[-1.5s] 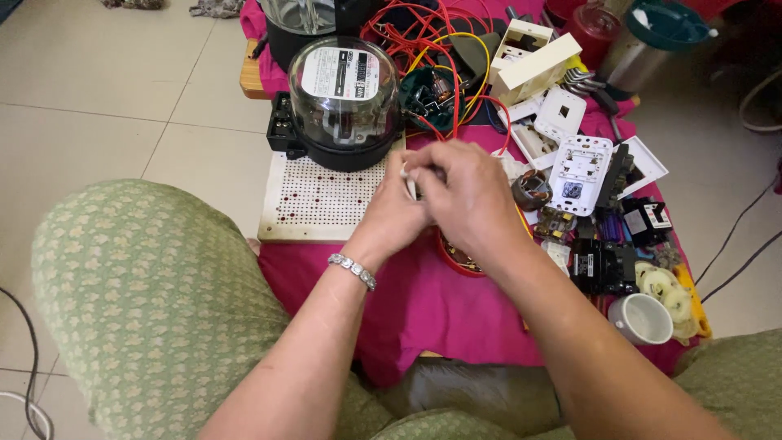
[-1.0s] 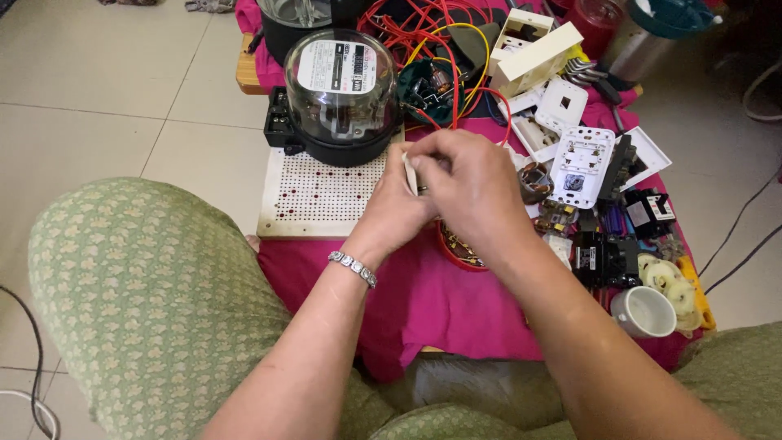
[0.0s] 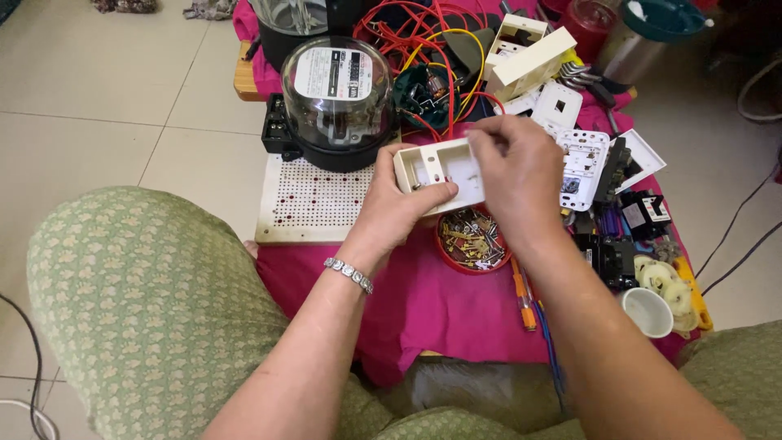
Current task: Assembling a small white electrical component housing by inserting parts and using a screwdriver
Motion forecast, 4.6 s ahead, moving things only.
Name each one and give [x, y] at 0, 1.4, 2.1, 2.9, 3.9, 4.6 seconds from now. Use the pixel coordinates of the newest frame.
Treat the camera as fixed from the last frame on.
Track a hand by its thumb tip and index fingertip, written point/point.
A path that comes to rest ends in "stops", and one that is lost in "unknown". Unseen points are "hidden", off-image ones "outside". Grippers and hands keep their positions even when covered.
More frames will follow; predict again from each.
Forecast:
white plastic switch box housing: [442, 175] [451, 187] [448, 184] [455, 213] [445, 188] [441, 173]
left hand: [456, 190]/[416, 152] [451, 211]/[426, 159] [448, 208]/[421, 156] [466, 204]/[434, 162] [457, 201]/[434, 143] [461, 199]/[437, 144]
right hand: [477, 138]/[473, 133] [486, 154]/[487, 143] [488, 149]/[489, 141] [476, 144]/[472, 129] [478, 153]/[479, 145] [468, 150]/[472, 144]

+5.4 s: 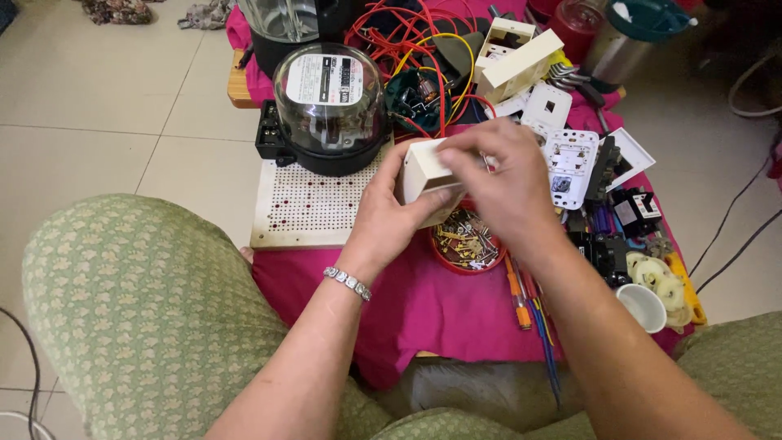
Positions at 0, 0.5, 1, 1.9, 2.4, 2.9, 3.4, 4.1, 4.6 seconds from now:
white plastic switch box housing: [429, 175] [443, 176] [441, 178] [430, 173] [427, 171] [443, 179] [438, 166] [420, 160] [431, 162]
small white wipe: hidden [466, 137] [475, 147] [462, 166] [454, 164] [468, 137] [463, 144] [457, 154] [477, 140]
left hand: [450, 197]/[427, 146] [456, 201]/[434, 145] [449, 196]/[428, 146] [441, 192]/[417, 142] [439, 192]/[414, 141] [450, 202]/[430, 146] [448, 195]/[423, 140] [434, 183]/[408, 132] [442, 184]/[417, 134]
right hand: [446, 155]/[442, 151] [475, 136]/[472, 131] [481, 151]/[482, 142] [472, 162]/[470, 155] [466, 163]/[463, 157] [478, 138]/[477, 130] [472, 130]/[474, 129] [460, 145]/[466, 148] [479, 138]/[484, 137]

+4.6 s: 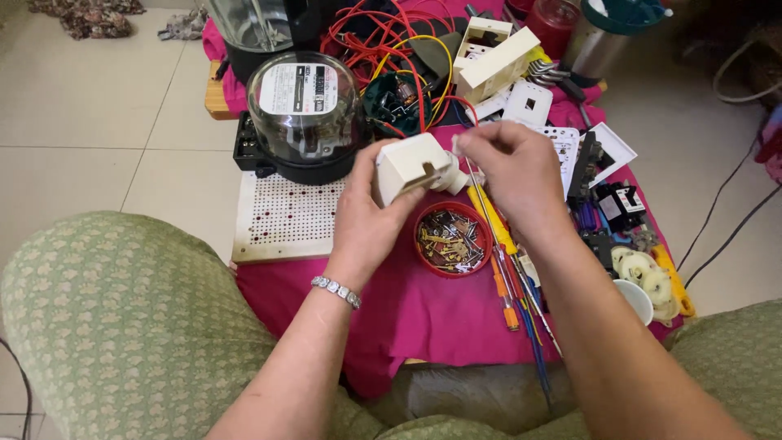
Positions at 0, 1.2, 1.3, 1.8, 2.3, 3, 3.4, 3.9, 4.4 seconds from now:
white plastic switch box housing: [412, 169] [400, 176] [401, 178] [399, 176] [405, 175] [400, 175] [395, 157] [406, 166] [413, 177]
left hand: [424, 190]/[397, 140] [426, 203]/[410, 148] [425, 203]/[413, 149] [410, 207]/[408, 147] [419, 205]/[410, 148] [418, 199]/[409, 148] [402, 184]/[382, 131] [416, 190]/[402, 135] [436, 204]/[418, 139]
right hand: [459, 143]/[465, 141] [396, 175]/[399, 171] [404, 169]/[406, 165] [404, 169]/[404, 164] [409, 164]/[412, 161] [396, 177]/[397, 170] [394, 178]/[395, 175] [403, 166]/[407, 158] [405, 168]/[412, 163]

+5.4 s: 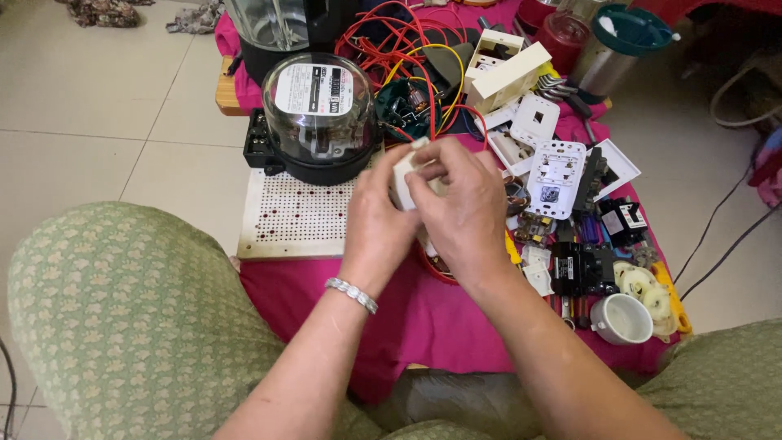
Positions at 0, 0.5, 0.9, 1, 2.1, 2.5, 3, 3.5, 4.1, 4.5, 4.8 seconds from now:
white plastic switch box housing: [408, 178] [413, 180] [421, 182] [417, 179] [412, 175] [426, 182] [420, 181] [436, 194] [437, 193] [430, 186] [438, 189]
left hand: [429, 199]/[410, 148] [431, 190]/[406, 142] [444, 192]/[408, 139] [441, 191]/[405, 139] [438, 191]/[399, 136] [450, 199]/[413, 138] [444, 194]/[408, 139] [454, 208]/[421, 144] [451, 209]/[423, 145] stops
right hand: [407, 180]/[415, 167] [412, 184]/[418, 166] [426, 173]/[428, 166] [421, 178]/[422, 170] [419, 176]/[418, 168] [446, 163]/[444, 157] [434, 169]/[433, 164] [457, 161]/[456, 157] [459, 160]/[460, 155] [448, 164]/[449, 160] [462, 157]/[464, 153]

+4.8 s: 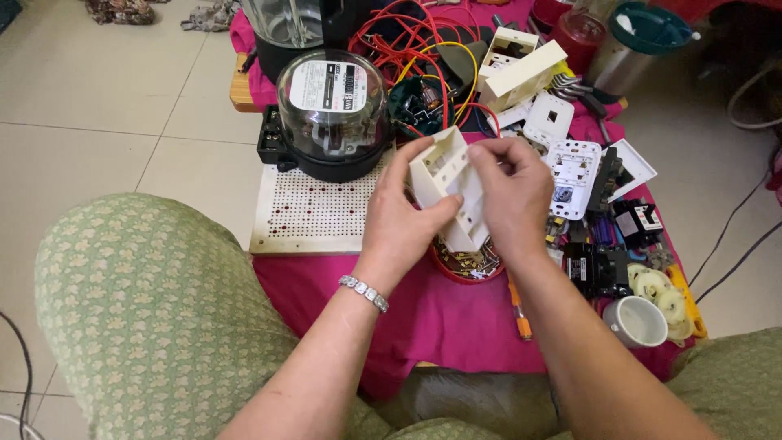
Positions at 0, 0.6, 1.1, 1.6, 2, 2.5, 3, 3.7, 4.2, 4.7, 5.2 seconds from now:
white plastic switch box housing: [448, 186] [448, 182] [439, 180] [437, 154] [438, 152] [427, 148] [411, 164] [401, 164] stops
small white wipe: hidden hidden hidden [464, 146] [459, 151] [428, 183] [426, 134] hidden hidden hidden hidden
left hand: [459, 202]/[430, 139] [458, 198]/[425, 135] [459, 196]/[429, 132] [449, 192]/[414, 111] [448, 192]/[416, 118] [432, 184]/[397, 107] [412, 199]/[399, 134] [423, 178]/[390, 142] [422, 179]/[390, 143] [419, 184]/[390, 147] [426, 182]/[391, 144]
right hand: [473, 154]/[475, 151] [469, 156]/[471, 150] [437, 176]/[439, 166] [471, 145]/[470, 140] [466, 148]/[469, 144] [429, 179]/[432, 171] [433, 140]/[432, 132] [417, 140]/[421, 136] [412, 133]/[416, 133] [405, 136]/[410, 138] [414, 130]/[419, 133]

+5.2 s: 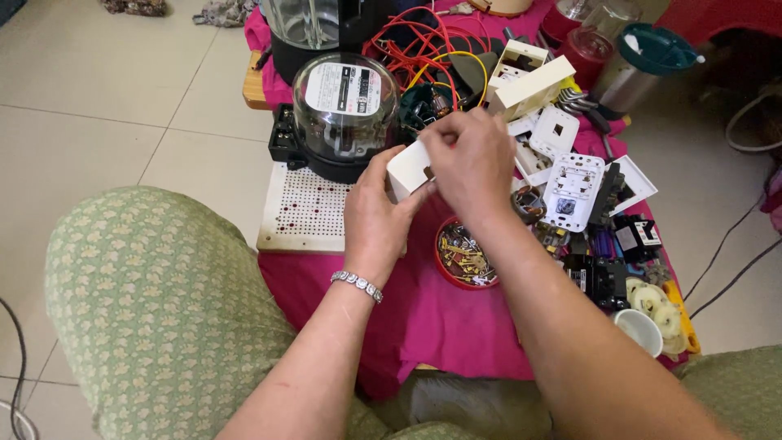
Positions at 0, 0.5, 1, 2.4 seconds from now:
right hand: [427, 135]/[432, 139] [443, 147]/[446, 142] [408, 159]/[412, 155] [414, 142]/[420, 143]

